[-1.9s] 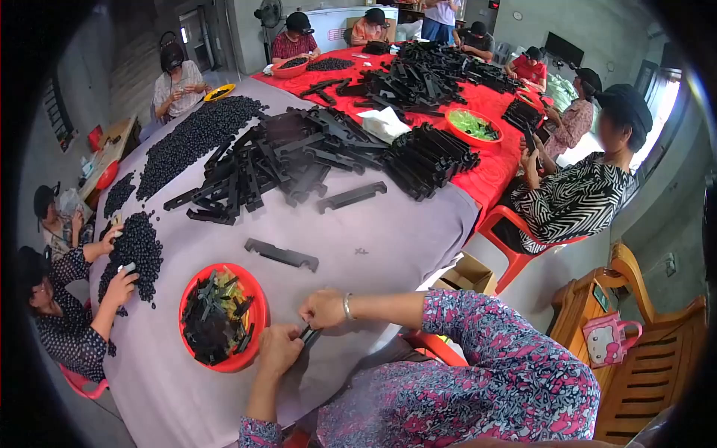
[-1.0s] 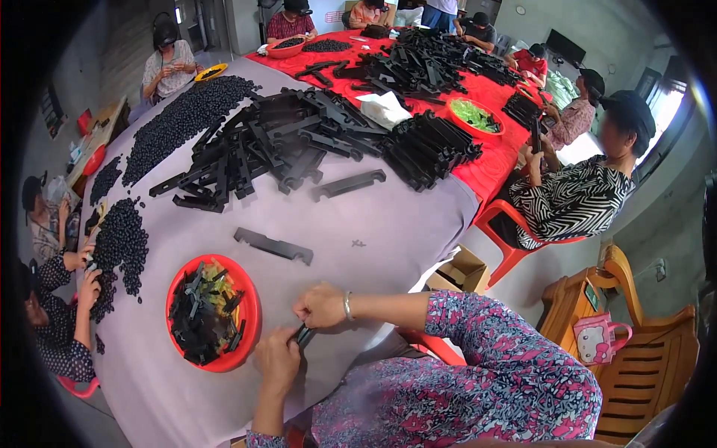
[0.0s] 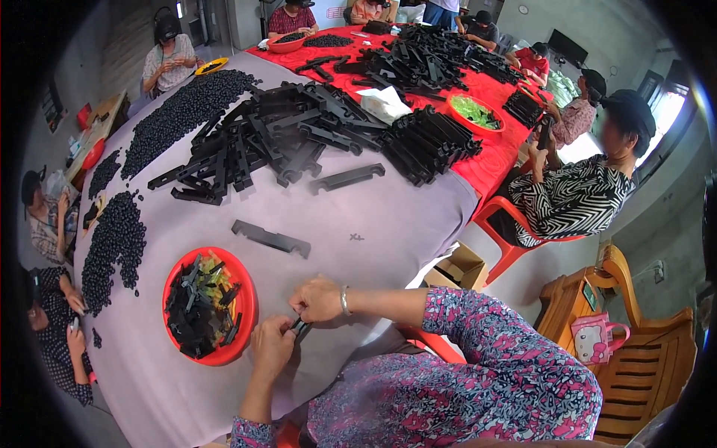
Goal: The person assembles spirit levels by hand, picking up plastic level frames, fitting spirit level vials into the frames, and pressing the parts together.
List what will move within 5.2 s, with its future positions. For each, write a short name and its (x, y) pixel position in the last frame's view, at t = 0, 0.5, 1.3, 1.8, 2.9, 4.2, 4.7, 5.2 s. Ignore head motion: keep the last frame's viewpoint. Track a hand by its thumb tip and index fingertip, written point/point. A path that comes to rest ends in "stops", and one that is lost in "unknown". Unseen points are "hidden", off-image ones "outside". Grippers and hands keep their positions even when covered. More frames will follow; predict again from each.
left hand: (290, 333)/(287, 324) (294, 332)/(289, 329) (295, 333)/(289, 328) (293, 327)/(287, 324) (358, 361)/(355, 373) (370, 356)/(366, 360) (375, 360)/(364, 367) (365, 366)/(355, 371)
right hand: (304, 315)/(308, 313) (308, 317)/(310, 315) (306, 318)/(308, 314) (304, 313)/(308, 308) (321, 242)/(339, 272) (326, 240)/(328, 245) (272, 278)/(267, 260) (278, 284)/(275, 269)

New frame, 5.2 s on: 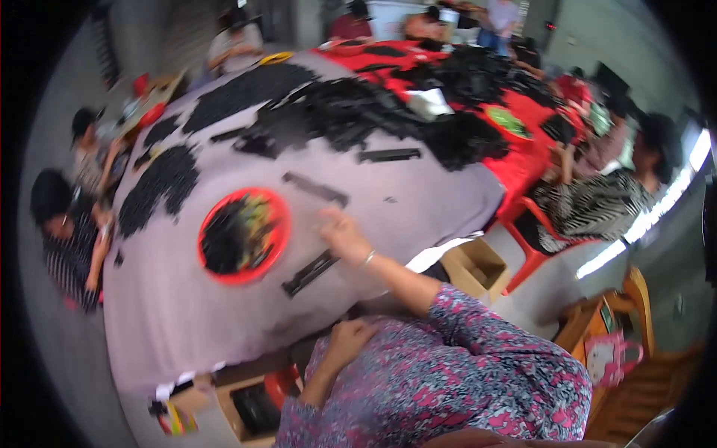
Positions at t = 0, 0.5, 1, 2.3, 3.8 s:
left hand: (376, 327)/(366, 333) (372, 330)/(364, 335) (374, 332)/(363, 339) (382, 327)/(372, 335) (312, 270)/(317, 262)
right hand: (315, 228)/(315, 217) (338, 231)/(336, 234) (345, 239)/(344, 242) (354, 244)/(348, 246) (332, 258)/(330, 256)

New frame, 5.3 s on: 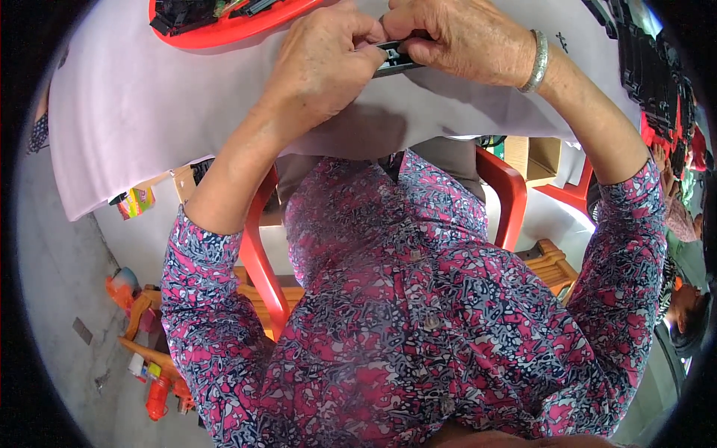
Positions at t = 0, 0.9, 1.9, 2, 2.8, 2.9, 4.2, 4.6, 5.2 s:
black plastic level frame: (391, 58) (396, 75) (428, 47) (444, 48) (450, 54) (447, 43) (428, 40) (364, 43) (106, 127)
left hand: (370, 53)/(370, 46) (370, 66)/(368, 59) (386, 61)/(399, 33) (397, 67)/(410, 39) (389, 76)/(415, 58) (394, 65)/(417, 47) (408, 58)/(419, 39) (351, 79)/(347, 27) (114, 132)/(93, 134)
right hand: (412, 44)/(409, 38) (415, 61)/(410, 58) (483, 35)/(481, 28) (470, 62)/(477, 36) (472, 77)/(485, 44) (467, 60)/(478, 28) (443, 67)/(452, 35) (490, 55)/(489, 46) outside

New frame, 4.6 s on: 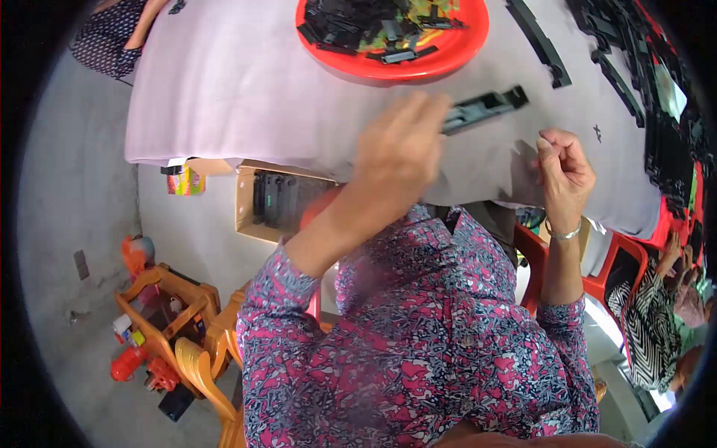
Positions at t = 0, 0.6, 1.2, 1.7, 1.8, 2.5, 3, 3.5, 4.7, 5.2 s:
black plastic level frame: (459, 116) (205, 97) stops
black plastic level frame: (538, 40) (536, 35) (554, 71) (484, 143) (475, 137) (467, 128) (469, 132) (475, 130) (491, 132) (490, 134)
left hand: (441, 140)/(450, 102) (210, 105)/(189, 95) (428, 91)/(427, 42) (421, 153)/(428, 113) (416, 152)/(420, 120) (421, 152)/(418, 122) (425, 155)/(422, 125) (428, 148)/(430, 120) (478, 146)/(487, 100) (479, 146)/(492, 112)
right hand: (538, 142)/(538, 135) (535, 79)/(561, 62) (565, 116)/(563, 107) (536, 159)/(522, 139) (527, 151)/(513, 134) (484, 13)/(483, 9) (457, 3)/(463, 6) outside (527, 132)/(529, 127) (505, 128)/(492, 112)

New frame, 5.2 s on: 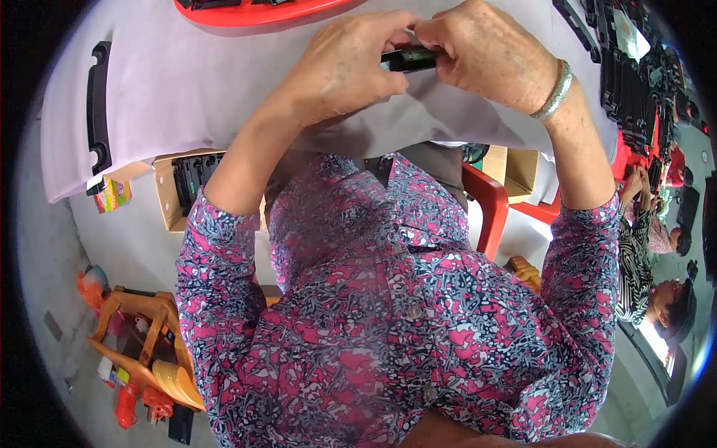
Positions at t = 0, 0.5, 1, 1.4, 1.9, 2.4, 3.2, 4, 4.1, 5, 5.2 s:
black plastic level frame: (410, 60) (406, 61) (407, 60) (416, 56) (419, 57) (421, 54) (414, 50) (396, 48) (391, 35) (393, 44) (392, 49)
green spirit level vial: (417, 55) (414, 56) (411, 54) (416, 51) (418, 52) (419, 50) (415, 46) hidden hidden (396, 38) (395, 43)
left hand: (400, 79)/(413, 40) (399, 84)/(413, 37) (400, 85)/(409, 36) (395, 81)/(409, 63) (386, 79)/(403, 59) (386, 76)/(413, 56) (398, 45)/(396, 35) (386, 35)/(372, 29) (373, 23)/(368, 18) (357, 33)/(365, 27) (365, 43)/(378, 32)
right hand: (430, 52)/(411, 35) (444, 55)/(433, 43) (436, 51)/(444, 44) (430, 48)/(439, 48) (450, 67)/(445, 50) (448, 78)/(439, 50) (438, 80)/(436, 44) (423, 71)/(423, 42) (420, 58)/(419, 32) (458, 29)/(462, 20) (435, 33)/(438, 23)

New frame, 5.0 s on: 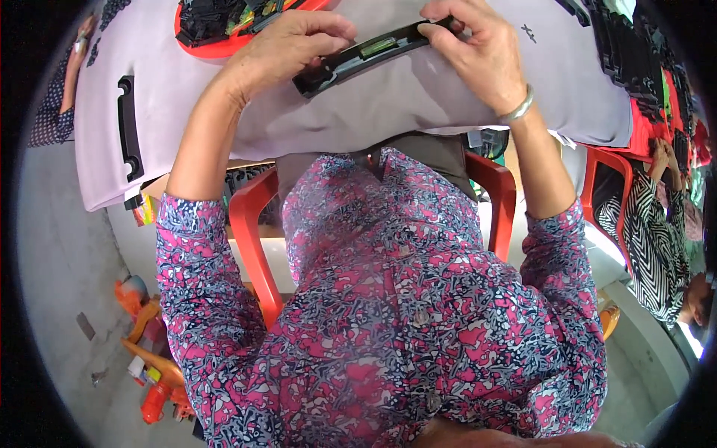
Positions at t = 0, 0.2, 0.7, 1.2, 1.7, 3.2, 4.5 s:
black plastic level frame: (376, 53) (378, 58) (399, 51) (403, 59) (405, 69) (420, 95) (412, 106)
green spirit level vial: (378, 46) (379, 51) (387, 55) (395, 60) (402, 65) hidden hidden
left hand: (341, 48)/(352, 42) (352, 57)/(365, 44) (385, 45)/(379, 39) (389, 60)/(387, 49) (386, 70)/(386, 59) (405, 38)/(393, 43) (403, 61)/(388, 60)
right hand: (431, 24)/(433, 15) (413, 34)/(413, 24) (411, 43)/(407, 38) (408, 56)/(404, 53) (418, 59)/(414, 55) (416, 76)/(427, 76) (405, 91)/(421, 93)

